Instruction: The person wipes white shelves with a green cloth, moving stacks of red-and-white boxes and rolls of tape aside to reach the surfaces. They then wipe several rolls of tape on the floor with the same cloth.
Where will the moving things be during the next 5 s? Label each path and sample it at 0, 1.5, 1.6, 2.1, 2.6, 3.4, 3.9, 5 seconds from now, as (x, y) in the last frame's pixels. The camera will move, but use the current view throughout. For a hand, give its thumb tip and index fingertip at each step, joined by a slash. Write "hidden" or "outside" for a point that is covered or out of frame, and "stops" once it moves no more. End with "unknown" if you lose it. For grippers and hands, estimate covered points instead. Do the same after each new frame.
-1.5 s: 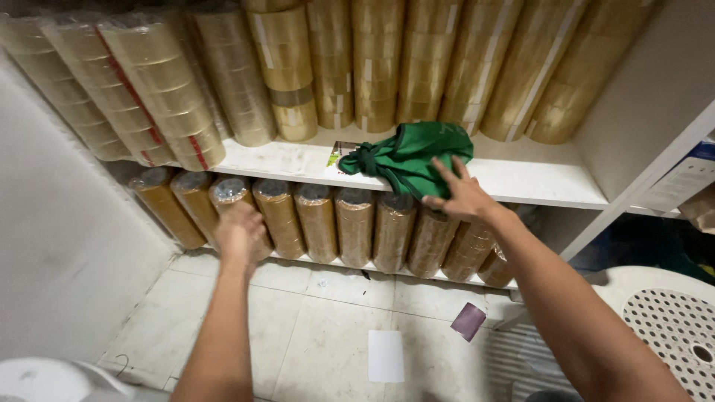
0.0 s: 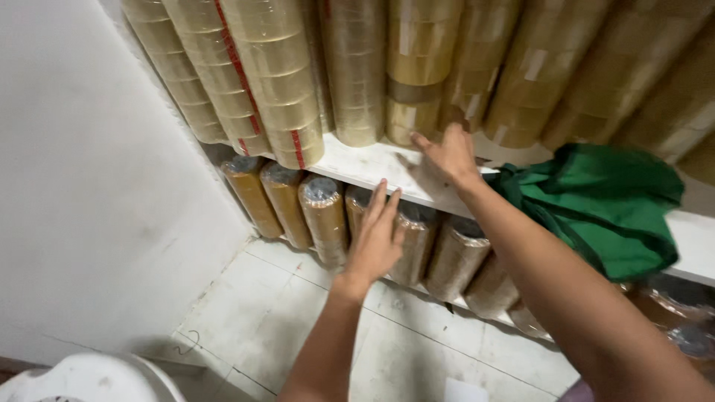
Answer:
green cloth: (592, 207) (592, 207) (592, 207) (592, 207) (592, 207) (592, 207) (592, 207) (501, 185)
stack of yellowish tape rolls: (419, 69) (436, 58) (439, 68) (469, 132) (480, 302) (411, 348) (420, 365) (431, 370)
left hand: (402, 235)/(400, 197) (435, 136)/(349, 68) (474, 94)/(345, 6) (542, 146)/(413, 15) (519, 395)/(455, 273) (420, 395)/(388, 335) outside/(401, 363) (519, 330)/(492, 282)
right hand: (410, 145)/(443, 142) (398, 191)/(456, 147) (402, 201)/(459, 152) (414, 271)/(473, 213) (431, 388)/(477, 345) outside/(411, 367) outside/(413, 372) (514, 225)/(530, 201)

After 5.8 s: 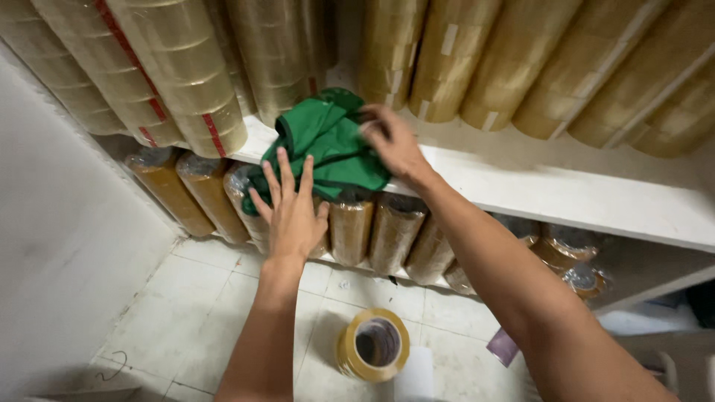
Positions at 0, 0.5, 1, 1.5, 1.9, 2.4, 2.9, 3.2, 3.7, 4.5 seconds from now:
green cloth: (324, 145) (330, 145) (331, 146) (330, 146) (331, 146) (328, 147) (334, 140) (343, 133) (363, 132) (353, 155)
stack of yellowish tape rolls: (390, 54) (396, 36) (403, 20) (404, 3) (399, 11) (411, 42) (467, 64) (514, 72) (545, 78) (550, 138)
left hand: (328, 214)/(313, 165) (328, 207)/(314, 166) (320, 209)/(314, 176) (319, 209)/(313, 181) (312, 207)/(310, 183) (308, 202)/(309, 191) (317, 190)/(311, 185) (338, 178)/(327, 173) (373, 199)/(368, 175) (440, 197)/(407, 126)
right hand: (357, 131)/(360, 115) (377, 105)/(407, 96) (398, 94)/(412, 93) (410, 90)/(425, 81) (393, 104)/(417, 88) (379, 135)/(408, 132) (419, 166)/(461, 143) (451, 190)/(498, 163) (458, 209)/(545, 151) (455, 278)/(530, 209)

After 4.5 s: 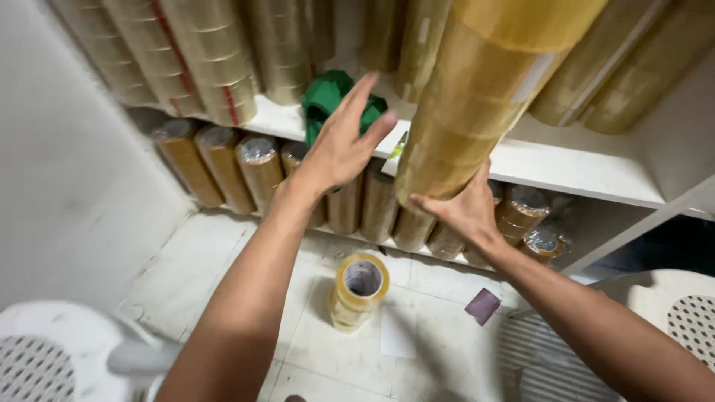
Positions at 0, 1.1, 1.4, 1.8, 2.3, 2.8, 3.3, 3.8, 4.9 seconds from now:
stack of yellowish tape rolls: (483, 100) (275, 275) (281, 300) (293, 306) (294, 298) (287, 298) stops
stack of yellowish tape rolls: (422, 50) (422, 50) (422, 50) (422, 50) (422, 50) (422, 50) (422, 50) (430, 53) (468, 39)
left hand: (392, 130)/(373, 86) (257, 330)/(221, 257) (274, 324)/(241, 275) (287, 329)/(257, 282) (297, 323)/(271, 280) (343, 325)/(336, 282) (363, 312)/(363, 273) (365, 301)/(356, 280) (356, 326)/(352, 290)
right hand: (412, 204)/(471, 157) (270, 344)/(273, 317) (273, 354)/(287, 313) (291, 325)/(282, 320) (331, 394)/(329, 355) (448, 270)/(444, 266) (416, 115)/(440, 115) (404, 81)/(449, 84) (414, 119)/(482, 87)

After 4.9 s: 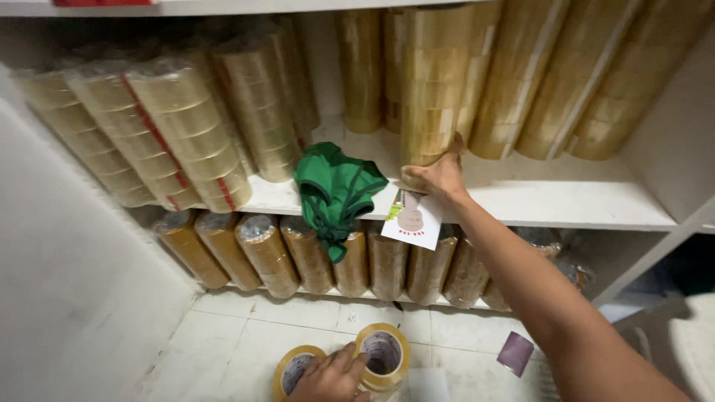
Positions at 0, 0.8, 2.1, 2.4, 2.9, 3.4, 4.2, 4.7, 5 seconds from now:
green cloth: (335, 192) (335, 192) (335, 192) (335, 192) (335, 192) (335, 192) (335, 192) (341, 184) (349, 179)
stack of yellowish tape rolls: (433, 98) (448, 94) (521, 228) (485, 290) (469, 342) (450, 369) (468, 383) (465, 393) (465, 393)
left hand: (376, 401)/(365, 358) outside/(370, 364) (589, 340)/(464, 192) (534, 349)/(475, 251) (477, 356)/(447, 312) (459, 370)/(437, 338) (487, 397)/outside (405, 237)/(370, 204) (386, 213)/(352, 192)
right hand: (398, 175)/(456, 135) (429, 169)/(452, 156) (472, 354)/(526, 286) (457, 381)/(503, 321) outside/(480, 353) outside/(452, 370) (489, 400)/(479, 358) (488, 333)/(464, 283) (483, 346)/(462, 304)

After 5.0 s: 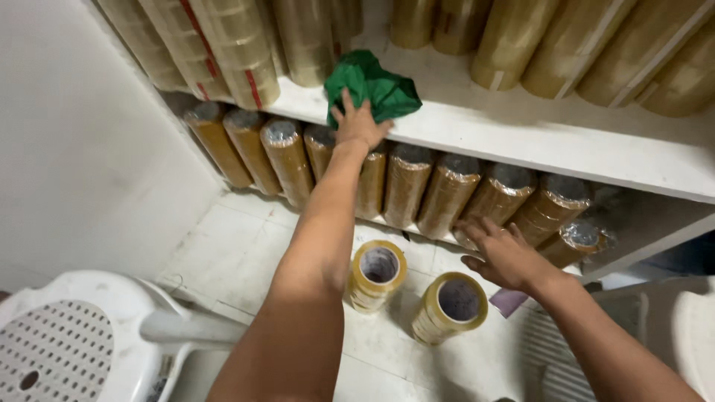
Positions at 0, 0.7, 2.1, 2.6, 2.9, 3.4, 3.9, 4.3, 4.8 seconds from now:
green cloth: (374, 89) (538, 195) (594, 307) (503, 285) (554, 312) (595, 336) (562, 287) (530, 297) (516, 276)
single clear tape roll: (457, 301) (457, 301) (457, 301) (457, 301) (457, 301) (451, 296) (513, 272) (478, 275) (458, 263)
left hand: (402, 124)/(373, 98) (496, 238)/(494, 213) (316, 207)/(315, 195) (507, 267)/(500, 218) (510, 298)/(506, 256) (459, 330)/(464, 313) (532, 331)/(501, 272) (489, 338)/(471, 288) (479, 323)/(470, 284)
right hand: (467, 268)/(458, 229) (530, 174)/(518, 191) (583, 302)/(611, 247) (482, 318)/(539, 216) (534, 290)/(566, 236) (569, 309)/(587, 243) (556, 299)/(572, 218) (514, 326)/(508, 258) (496, 309)/(505, 241)

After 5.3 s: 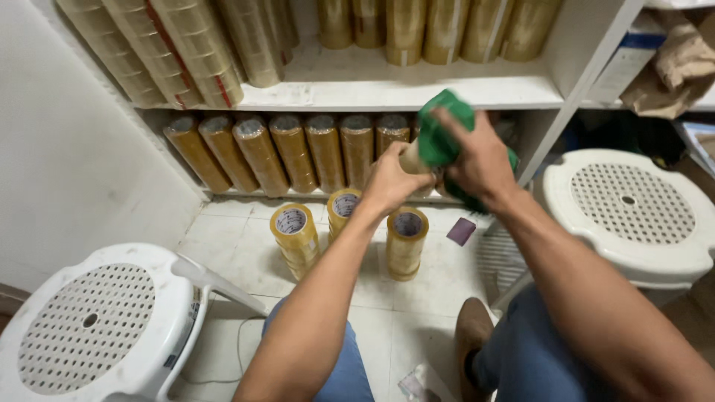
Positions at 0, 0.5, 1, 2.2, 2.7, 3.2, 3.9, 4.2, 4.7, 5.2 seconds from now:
green cloth: (449, 134) (416, 139) (427, 133) (422, 135) (432, 135) (444, 187) (421, 141) (426, 135) (418, 140) (437, 131)
left hand: (437, 190)/(420, 164) (413, 182)/(402, 147) (424, 187)/(421, 161) (407, 179)/(402, 142) (419, 187)/(410, 157) (425, 189)/(413, 160) (428, 192)/(418, 162) (424, 195)/(413, 161) (435, 192)/(429, 165) (428, 186)/(422, 155)
right hand: (440, 165)/(433, 112) (420, 177)/(401, 126) (432, 176)/(413, 124) (424, 179)/(413, 122) (429, 167)/(428, 125) (434, 169)/(447, 109) (423, 175)/(410, 135) (426, 173)/(419, 130) (427, 170)/(407, 136) (433, 173)/(432, 122)

